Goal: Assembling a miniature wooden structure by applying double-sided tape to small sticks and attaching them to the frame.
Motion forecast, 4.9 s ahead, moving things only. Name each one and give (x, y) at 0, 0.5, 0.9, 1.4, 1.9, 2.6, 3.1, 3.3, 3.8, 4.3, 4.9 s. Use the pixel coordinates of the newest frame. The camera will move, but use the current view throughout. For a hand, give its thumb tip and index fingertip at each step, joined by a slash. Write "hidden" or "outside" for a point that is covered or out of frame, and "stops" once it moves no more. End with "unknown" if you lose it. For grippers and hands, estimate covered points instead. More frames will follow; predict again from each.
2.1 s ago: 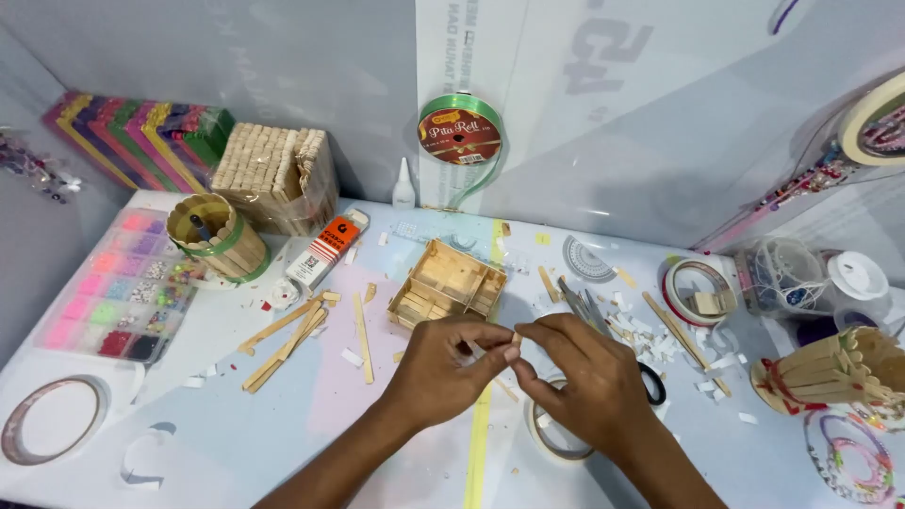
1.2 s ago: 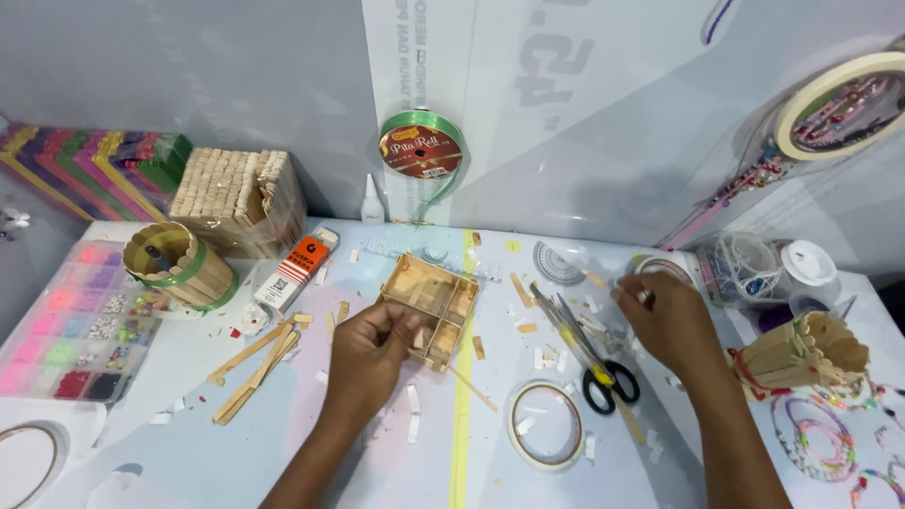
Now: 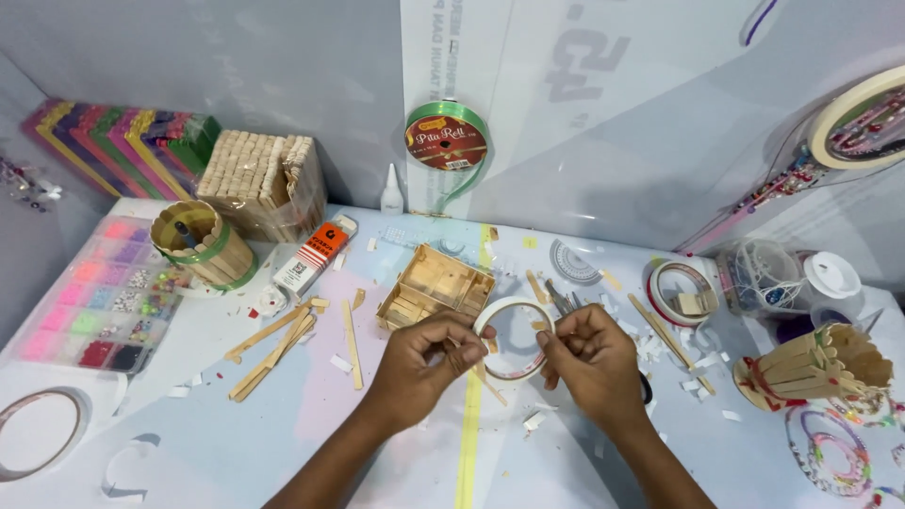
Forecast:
white double-sided tape roll: (513, 341) (505, 376) (497, 363) (521, 354) (509, 359) (529, 364) (524, 350) (524, 352) (543, 360) (544, 375) (559, 381)
short wooden stick piece: (488, 344) (484, 361) (475, 351) (479, 354) (509, 364) (520, 376) (517, 367) (514, 370) (518, 379) (523, 389) (523, 380)
left hand: (482, 348)/(486, 351) (481, 354)/(489, 363) (471, 335)/(483, 338) (474, 339)/(477, 338) (503, 362)/(499, 362) (509, 369)/(506, 369) (507, 361)/(503, 368) (500, 358)/(497, 361) (514, 374)/(506, 378) (502, 364)/(504, 373) (506, 374)/(510, 378)
right hand: (544, 337)/(560, 340) (516, 371)/(519, 322) (481, 404)/(501, 374) (527, 363)/(536, 326) (521, 369)/(532, 312) (538, 363)/(552, 357) (510, 379)/(516, 362) (513, 380)/(517, 364) (513, 400)/(507, 385) (523, 403)/(520, 381) (523, 395)/(522, 379)

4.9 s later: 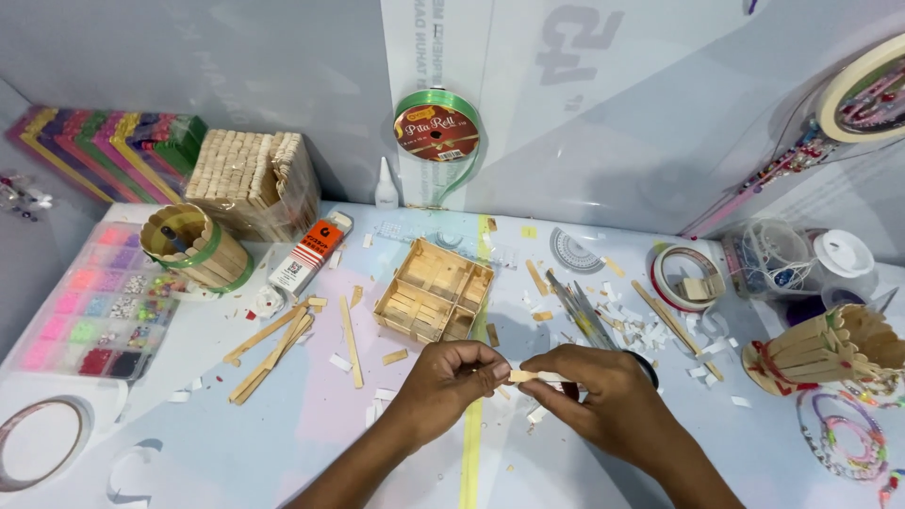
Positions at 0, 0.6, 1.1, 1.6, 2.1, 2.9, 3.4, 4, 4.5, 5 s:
white double-sided tape roll: (554, 380) (556, 381) (555, 380) (555, 380) (547, 370) (557, 348) (556, 349) (548, 354) (527, 378) (513, 389)
short wooden stick piece: (522, 376) (523, 376) (523, 375) (523, 375) (520, 369) (515, 366) (514, 366) (501, 371) (488, 374) hidden
left hand: (506, 370)/(510, 374) (507, 369)/(511, 373) (506, 370)/(512, 372) (508, 372)/(513, 374) (508, 370)/(505, 373) (502, 366)/(500, 368) (498, 367)/(496, 369) (512, 372)/(515, 371) (482, 362)/(486, 371) (478, 370)/(486, 373)
right hand: (523, 391)/(521, 375) (524, 390)/(522, 373) (523, 388)/(519, 375) (521, 387)/(521, 373) (531, 376)/(525, 353) (527, 367)/(529, 356) (523, 368)/(529, 358) (513, 374)/(520, 366) (537, 378)/(521, 381) (488, 346)/(509, 345)

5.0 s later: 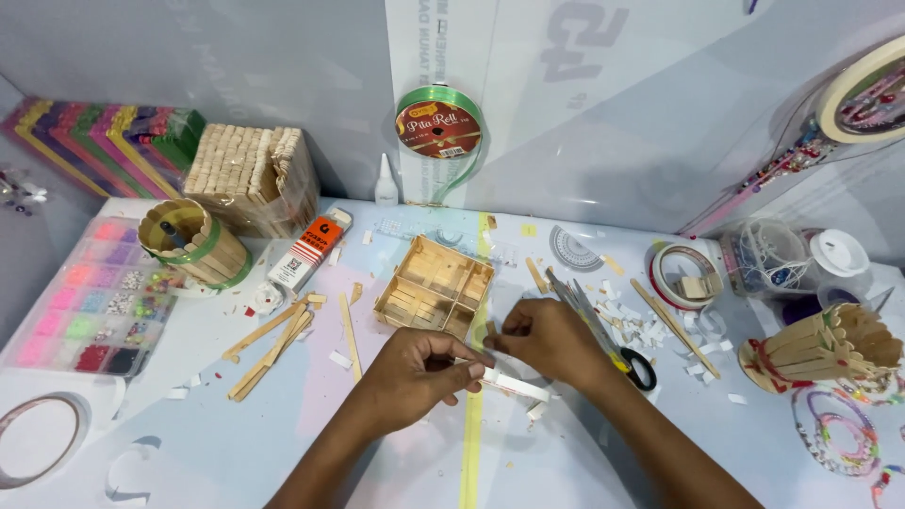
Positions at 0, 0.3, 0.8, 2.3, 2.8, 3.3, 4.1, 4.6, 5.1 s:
white double-sided tape roll: (515, 386) (512, 384) (513, 383) (533, 381) (529, 385) stops
short wooden stick piece: (491, 331) (502, 330) (528, 328) (509, 356) (508, 357) (500, 363) (492, 370) stops
left hand: (481, 367)/(488, 370) (476, 366)/(488, 368) (478, 363)/(489, 365) (487, 347)/(493, 363) (480, 344)/(481, 361) (477, 353)/(478, 366) (478, 355)/(479, 369) (478, 356)/(481, 369) (489, 366)/(490, 374)
right hand: (489, 343)/(509, 342) (497, 332)/(501, 337) (529, 341)/(534, 334) (503, 367)/(509, 348) (508, 368)/(513, 352) (495, 373)/(503, 361) (486, 378)/(495, 364) stops

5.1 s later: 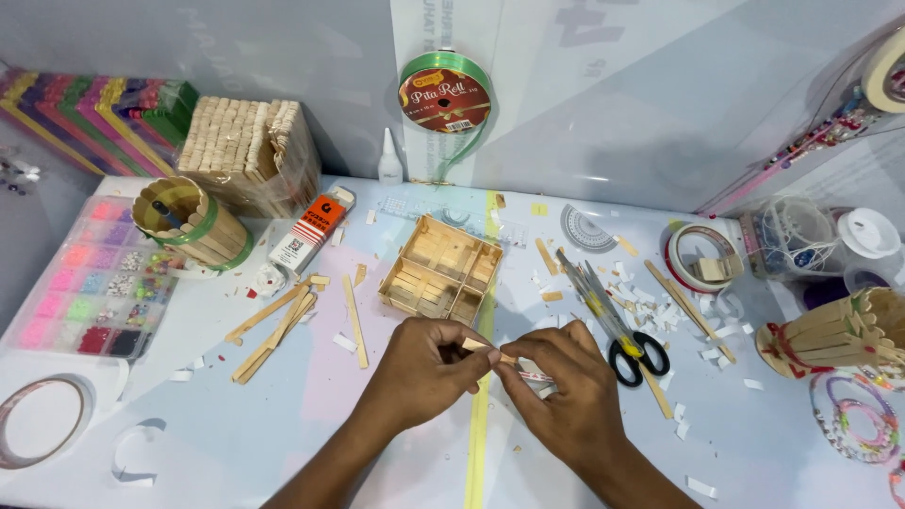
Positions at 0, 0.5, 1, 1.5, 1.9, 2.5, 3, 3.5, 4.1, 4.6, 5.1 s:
short wooden stick piece: (474, 345) (469, 342) (464, 341) (460, 339) (459, 342) (457, 341) (451, 354) (454, 351) (449, 350) stops
short wooden stick piece: (505, 358) (502, 359) (500, 360) (496, 358) (495, 360) (494, 359) (490, 365) (494, 366) (486, 367) (489, 360) hidden
left hand: (498, 353)/(500, 360) (490, 350)/(491, 361) (488, 352)/(487, 360) (483, 348)/(482, 357) (483, 350)/(482, 358) (483, 349)/(481, 359) (498, 355)/(486, 375) (494, 356)/(488, 368) (487, 361)/(485, 363) (488, 350)/(491, 359) (489, 345)/(489, 355)
right hand: (496, 360)/(503, 355) (493, 369)/(506, 347) (498, 371)/(508, 353) (493, 368)/(506, 351) (497, 367)/(505, 355) (498, 365)/(507, 357) (496, 365)/(501, 363) (498, 369)/(503, 361) (510, 380)/(502, 352) (511, 369)/(516, 355) (512, 370)/(519, 356)

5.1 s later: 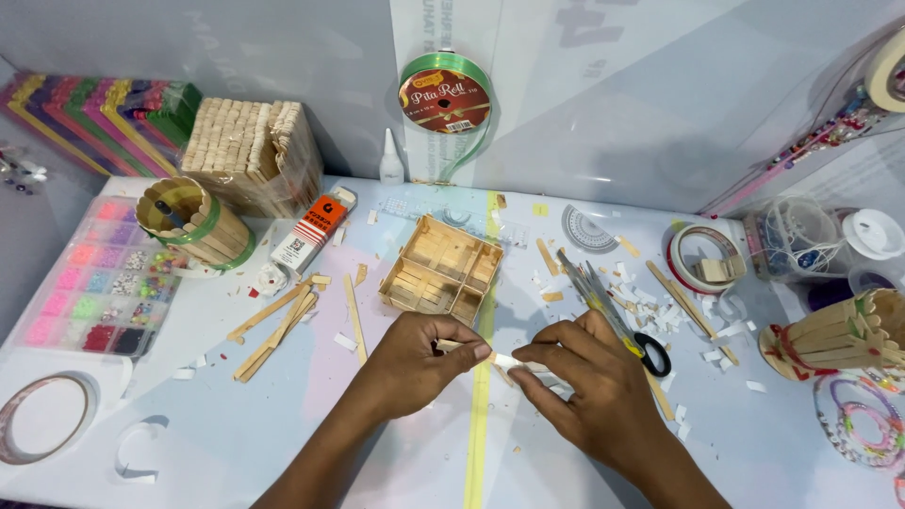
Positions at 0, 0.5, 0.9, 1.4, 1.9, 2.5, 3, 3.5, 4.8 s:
white double-sided tape roll: (549, 379) (548, 380) (549, 378) (543, 362) (532, 355) hidden hidden (533, 352) (549, 355)
short wooden stick piece: hidden hidden hidden hidden (375, 340) hidden hidden (399, 292) hidden
left hand: (488, 345)/(489, 355) (494, 352)/(494, 363) (495, 353)/(491, 364) (483, 349)/(470, 360) (503, 348)/(495, 365) (497, 373)/(494, 341) (481, 333)/(481, 331) (509, 351)/(507, 361) (499, 357)/(502, 362)
right hand: (510, 370)/(517, 356) (512, 372)/(519, 358) (511, 371)/(520, 359) (519, 368)/(514, 342) (544, 337)/(539, 312) (404, 318)/(398, 331) (398, 325)/(382, 323) (384, 308)/(385, 305) (583, 382)/(576, 381)

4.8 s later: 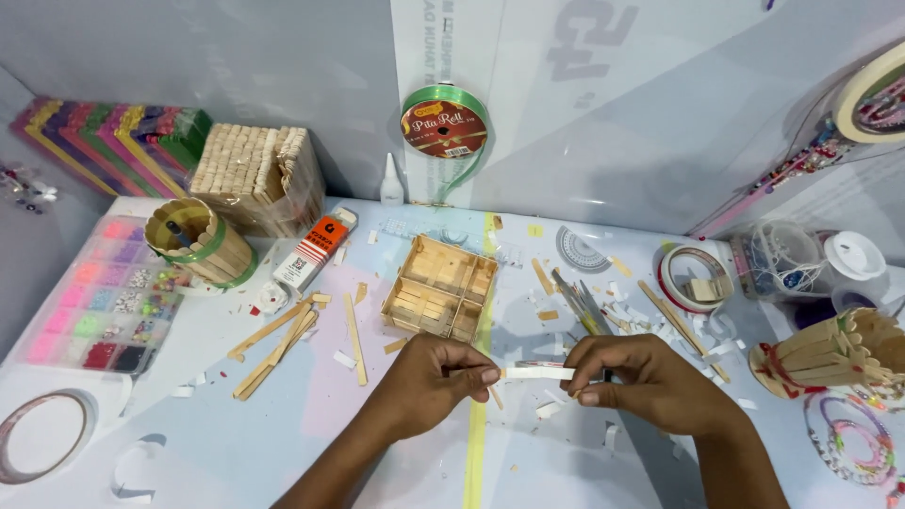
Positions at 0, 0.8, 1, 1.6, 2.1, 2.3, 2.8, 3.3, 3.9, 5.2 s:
white double-sided tape roll: (544, 370) (552, 370) (550, 369) (533, 357) (541, 375) (540, 372) (527, 358) (526, 353) (528, 351) (539, 372)
short wooden stick piece: hidden (572, 342) (542, 365) (526, 373) (544, 346) (560, 346) (530, 369) (521, 372) stops
left hand: (497, 372)/(499, 378) (499, 361)/(505, 364) (499, 361)/(505, 365) (497, 360)/(506, 363) (502, 359)/(509, 364) (507, 360)/(516, 363) (502, 362)/(508, 364) (499, 364)/(507, 366) (498, 363)/(505, 367) (504, 368)/(505, 375)
right hand: (578, 396)/(571, 396) (576, 357)/(576, 331) (551, 382)/(548, 366) (533, 388)/(533, 368) (551, 360)/(550, 343) (570, 357)/(566, 341) (532, 381)/(534, 361) (526, 386)/(524, 367) (522, 384)/(522, 365) (514, 380)/(510, 342)

